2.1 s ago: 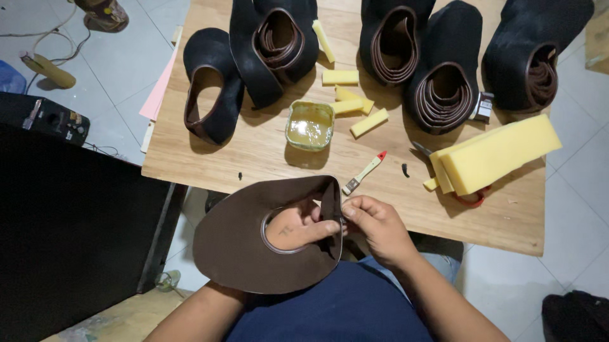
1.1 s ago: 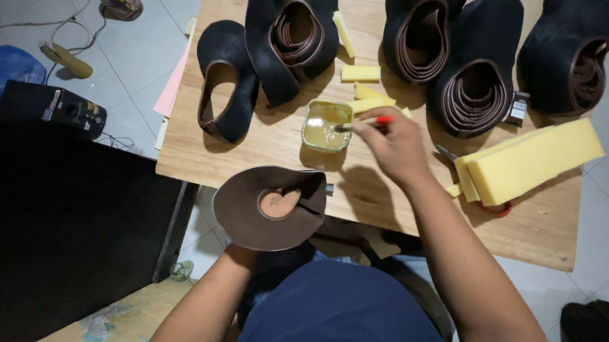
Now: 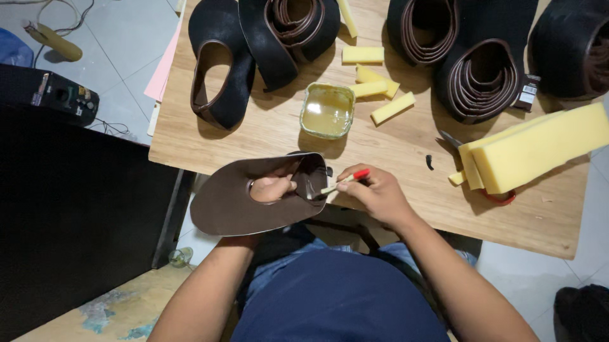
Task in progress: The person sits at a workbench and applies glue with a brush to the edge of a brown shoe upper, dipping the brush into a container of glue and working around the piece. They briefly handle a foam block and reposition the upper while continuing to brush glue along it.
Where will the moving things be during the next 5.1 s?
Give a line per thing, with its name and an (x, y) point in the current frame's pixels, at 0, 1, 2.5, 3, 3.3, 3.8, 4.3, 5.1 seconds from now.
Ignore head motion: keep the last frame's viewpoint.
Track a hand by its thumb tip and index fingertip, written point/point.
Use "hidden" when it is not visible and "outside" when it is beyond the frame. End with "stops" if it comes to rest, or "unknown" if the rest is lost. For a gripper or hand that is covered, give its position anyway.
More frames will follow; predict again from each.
brown-lined leather shoe upper: (259, 195) (264, 176) (262, 178) (266, 179) (267, 184) (269, 190) (273, 199) (276, 198)
red-tipped glue brush: (339, 184) (328, 170) (369, 97) (336, 166) (335, 175) (341, 169) (342, 186) (343, 183)
left hand: (293, 179)/(306, 162) (295, 184)/(312, 170) (294, 183)/(305, 159) (299, 184)/(315, 161) (302, 182)/(314, 157) (299, 183)/(309, 160) (308, 188)/(316, 167) (309, 188)/(315, 162)
right hand: (344, 184)/(341, 179) (331, 176)/(333, 168) (359, 113)/(364, 107) (341, 169)/(339, 162) (338, 183)/(339, 177) (344, 170)/(341, 165) (349, 188)/(346, 184) (347, 188)/(346, 185)

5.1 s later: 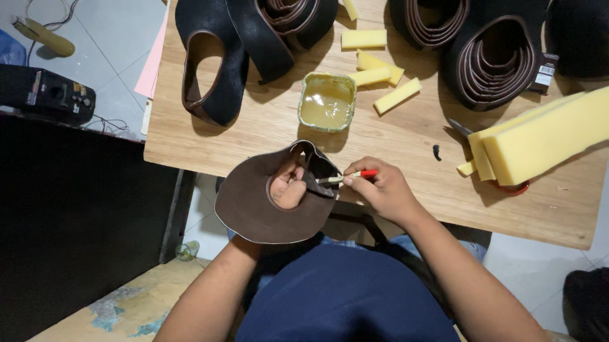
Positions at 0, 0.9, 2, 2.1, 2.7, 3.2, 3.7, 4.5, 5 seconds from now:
brown-lined leather shoe upper: (276, 195) (280, 206) (296, 217) (290, 214) (281, 197) (278, 198) (285, 210) (267, 182) (256, 166)
red-tipped glue brush: (345, 177) (357, 176) (353, 160) (354, 157) (352, 182) (353, 192) (347, 175) (341, 106) (333, 165)
left hand: (310, 183)/(315, 155) (312, 183)/(314, 168) (322, 188)/(325, 168) (320, 187)/(317, 160) (312, 179)/(308, 153) (313, 180)/(308, 156) (318, 191)/(318, 164) (296, 179)/(298, 152) (294, 167)/(298, 147)
right hand: (349, 181)/(348, 178) (364, 168)/(366, 169) (361, 151)/(357, 158) (364, 149)/(358, 156) (355, 187)/(354, 181) (359, 199)/(358, 192) (344, 184)/(347, 175) (337, 109)/(343, 98) (338, 174)/(336, 163)

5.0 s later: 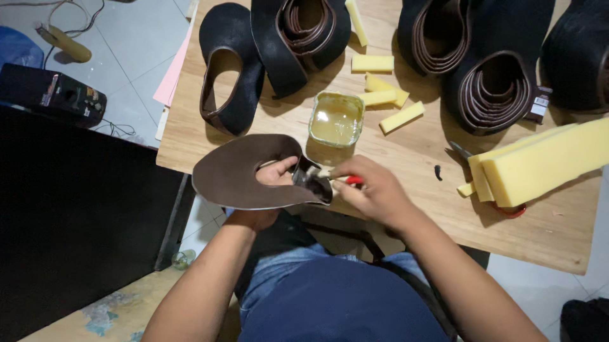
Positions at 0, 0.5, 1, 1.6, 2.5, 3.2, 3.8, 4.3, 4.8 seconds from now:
brown-lined leather shoe upper: (261, 174) (270, 160) (267, 162) (280, 175) (267, 196) (272, 197) (272, 203) (288, 200) (283, 186)
red-tipped glue brush: (335, 176) (329, 173) (327, 180) (337, 191) (343, 192) (342, 197) (348, 190) (349, 193) (346, 189)
left hand: (297, 176)/(301, 158) (303, 179)/(303, 156) (301, 177)/(305, 156) (312, 182)/(311, 159) (304, 199)/(305, 160) (309, 196)/(316, 163) (304, 184)/(306, 171) (313, 201)/(317, 168) (305, 184)/(306, 157)
right hand: (339, 184)/(338, 174) (332, 198)/(327, 183) (333, 200)/(330, 186) (338, 201)/(343, 192) (345, 200)/(347, 195) (344, 196)/(345, 192) (349, 187)/(349, 188) (351, 193)/(351, 192) (346, 200)/(347, 195)

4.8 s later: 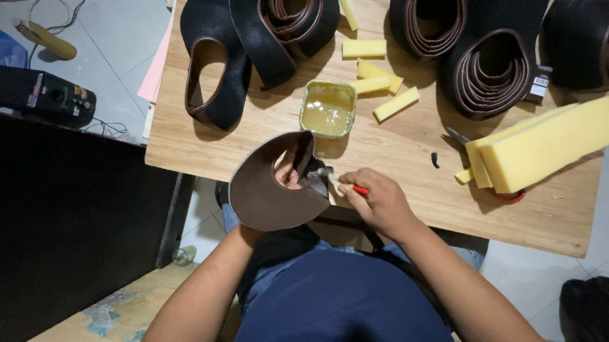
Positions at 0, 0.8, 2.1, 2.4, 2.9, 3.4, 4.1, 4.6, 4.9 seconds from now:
brown-lined leather shoe upper: (278, 181) (275, 180) (269, 165) (264, 177) (258, 183) (280, 195) (327, 201) (330, 141) outside
red-tipped glue brush: (343, 181) (330, 188) (334, 190) (326, 184) (384, 173) (384, 173) (389, 174) stops
left hand: (300, 178)/(300, 149) (297, 174)/(295, 144) (304, 189)/(294, 156) (300, 190)/(297, 154) (295, 199)/(292, 157) (301, 217)/(328, 172) (328, 239)/(368, 232) (272, 165)/(281, 143) (243, 186)/(245, 192)
right hand: (343, 193)/(344, 187) (334, 199)/(330, 187) (345, 214)/(342, 204) (338, 207)/(333, 194) (390, 192)/(383, 180) (388, 191)/(386, 173) (374, 187)/(351, 165) (384, 138)/(370, 131) outside

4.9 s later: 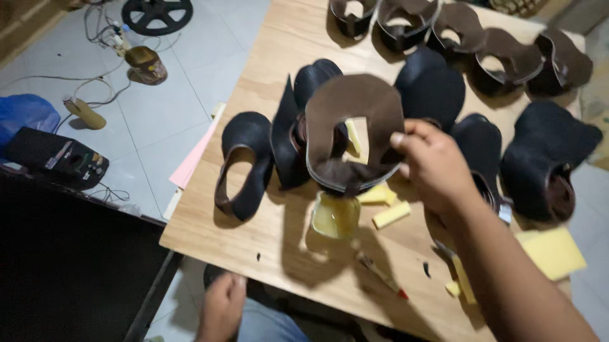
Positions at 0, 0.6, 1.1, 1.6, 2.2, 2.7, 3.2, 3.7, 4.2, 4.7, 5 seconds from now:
brown-lined leather shoe upper: (353, 133) outside (306, 13) (306, 13) (306, 13) (306, 13) hidden hidden hidden hidden hidden
brown-lined leather shoe upper: (244, 165) (244, 165) (244, 165) (244, 165) (229, 173) (270, 328) (273, 337) (272, 328) (281, 323) (271, 309) (259, 291)
right hand: (399, 140)/(390, 133) outside (344, 9)/(345, 5) (428, 272)/(417, 264) (409, 318)/(398, 310) (378, 317)/(371, 291) (354, 320)/(348, 309) (353, 324)/(349, 314) (352, 319)/(351, 325) (376, 282)/(380, 280) (378, 278)/(387, 270)

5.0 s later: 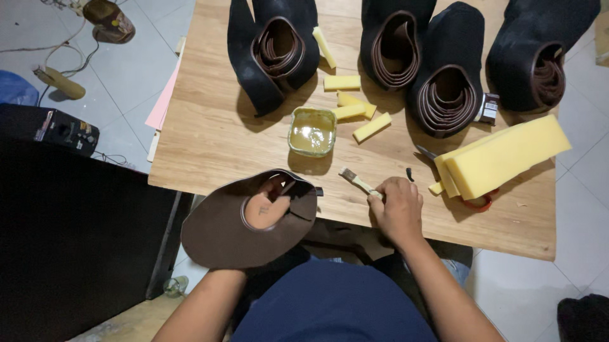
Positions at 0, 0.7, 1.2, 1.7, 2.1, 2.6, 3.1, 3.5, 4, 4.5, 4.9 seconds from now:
brown-lined leather shoe upper: (249, 220) (248, 215) (250, 214) (254, 212) (258, 211) (259, 210) (267, 213) (270, 218) (275, 221) (257, 217) (260, 214)
red-tipped glue brush: (365, 186) (347, 137) (337, 130) (343, 121) (332, 182) (331, 191) (313, 191) (322, 194) (329, 190) (323, 135) (325, 172)
left hand: (290, 197)/(291, 180) (284, 194)/(287, 183) (287, 193)/(286, 189) (286, 194)/(287, 192) (292, 198)/(294, 187) (292, 198)/(293, 179) (299, 203)/(308, 196) (298, 211)/(301, 194) (304, 214)/(304, 198) (285, 206)/(276, 195) (289, 200)/(284, 175)
right hand: (369, 197)/(378, 188) (353, 146)/(352, 133) (331, 128)/(335, 126) (344, 133)/(343, 118) (335, 184)/(330, 179) (336, 193)/(330, 188) (315, 203)/(313, 191) (324, 197)/(322, 191) (333, 189)/(328, 185) (317, 138)/(320, 130) (331, 175)/(326, 170)

